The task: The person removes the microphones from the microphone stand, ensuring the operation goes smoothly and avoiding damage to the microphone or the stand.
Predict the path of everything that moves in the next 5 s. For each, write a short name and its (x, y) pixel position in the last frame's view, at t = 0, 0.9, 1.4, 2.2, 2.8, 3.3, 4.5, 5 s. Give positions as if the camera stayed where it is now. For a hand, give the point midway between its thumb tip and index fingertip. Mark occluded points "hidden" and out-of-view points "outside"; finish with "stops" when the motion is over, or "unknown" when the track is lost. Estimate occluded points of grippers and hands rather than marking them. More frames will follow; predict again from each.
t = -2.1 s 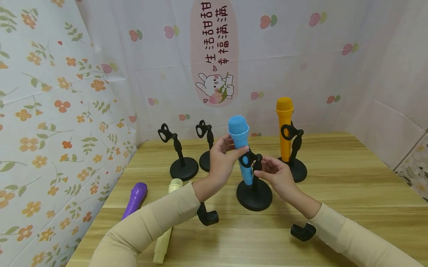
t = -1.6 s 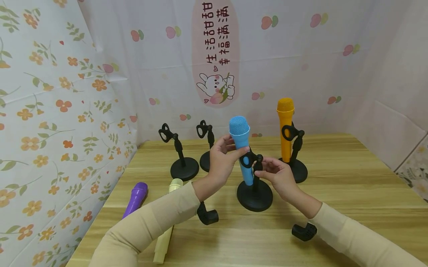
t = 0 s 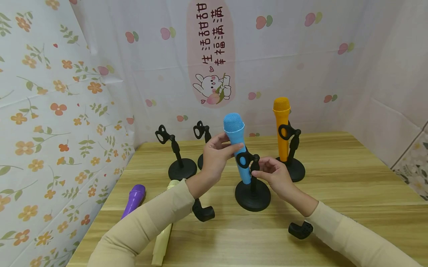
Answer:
blue toy microphone: (239, 149) (238, 146) (237, 144) (234, 143) (228, 141) (222, 142) (222, 157) (221, 165)
left hand: (241, 138) (238, 135) (236, 133) (232, 131) (225, 129) (218, 128) (220, 139) (220, 146)

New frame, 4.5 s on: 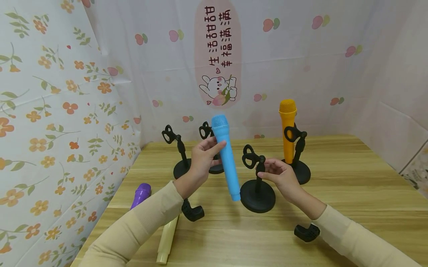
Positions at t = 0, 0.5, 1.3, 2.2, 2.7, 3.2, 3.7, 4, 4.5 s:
blue toy microphone: (227, 157) (227, 166) (225, 181) (218, 195) (216, 202) (215, 209) (213, 213) (213, 215) (211, 216)
black microphone stand: (258, 182) (258, 183) (258, 183) (253, 170) (250, 161) (248, 152) (247, 149) stops
left hand: (226, 140) (226, 146) (226, 160) (221, 173) (219, 179) (218, 186) (218, 189) (217, 192) (216, 195)
right hand: (263, 169) (264, 169) (262, 168) (258, 155) (254, 144) (252, 136) (250, 131) stops

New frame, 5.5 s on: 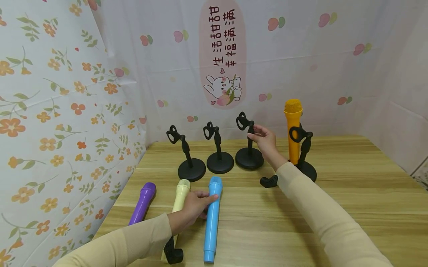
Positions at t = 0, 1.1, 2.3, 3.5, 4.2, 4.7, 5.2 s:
left hand: (217, 197) (216, 198) (216, 198) (212, 185) (221, 165) (233, 157) (246, 150)
right hand: (252, 129) (250, 131) (250, 131) (257, 136) (263, 142) (268, 149) (279, 155)

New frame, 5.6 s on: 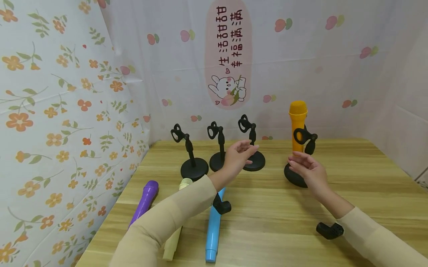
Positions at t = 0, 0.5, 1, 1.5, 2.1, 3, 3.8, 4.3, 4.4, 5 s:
orange toy microphone: (298, 133) (298, 133) (298, 133) (298, 133) (298, 133) (298, 134) (299, 133) (297, 132) (297, 133) (290, 140)
black microphone stand: (308, 151) (308, 151) (308, 151) (308, 151) (308, 151) (305, 161) (307, 160) (305, 161) (305, 161) (302, 168)
left hand: (258, 143) (272, 139) (283, 133) (293, 126) (298, 121) (301, 121) (302, 120) (301, 119) (300, 120) (293, 127)
right hand: (295, 158) (309, 157) (320, 154) (319, 151) (316, 148) (311, 146) (312, 145) (311, 146) (311, 147) (306, 154)

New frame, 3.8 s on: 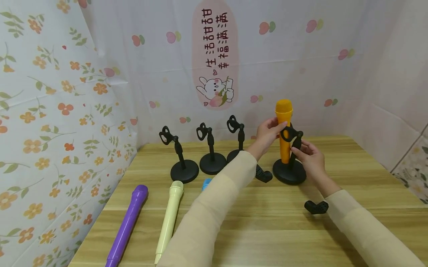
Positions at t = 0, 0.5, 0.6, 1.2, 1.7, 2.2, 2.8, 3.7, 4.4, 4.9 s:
orange toy microphone: (285, 132) (283, 131) (283, 131) (277, 139) (272, 144) (268, 152) (263, 158) (261, 161) stops
black microphone stand: (293, 157) (290, 158) (290, 159) (288, 165) (284, 172) (283, 181) (277, 187) (274, 188) stops
left hand: (288, 119) (287, 118) (286, 119) (279, 126) (273, 133) (271, 140) (264, 147) (263, 152) stops
right hand: (297, 143) (297, 144) (296, 145) (292, 152) (286, 159) (284, 165) (278, 173) (277, 176) stops

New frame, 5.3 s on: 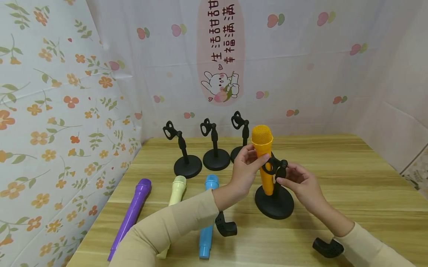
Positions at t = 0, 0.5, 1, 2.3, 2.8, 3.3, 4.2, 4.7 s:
orange toy microphone: (265, 160) (265, 160) (265, 160) (263, 157) (255, 146) (253, 150) (251, 160) (250, 167)
left hand: (267, 150) (268, 150) (267, 150) (264, 145) (253, 134) (252, 136) (251, 144) (249, 150)

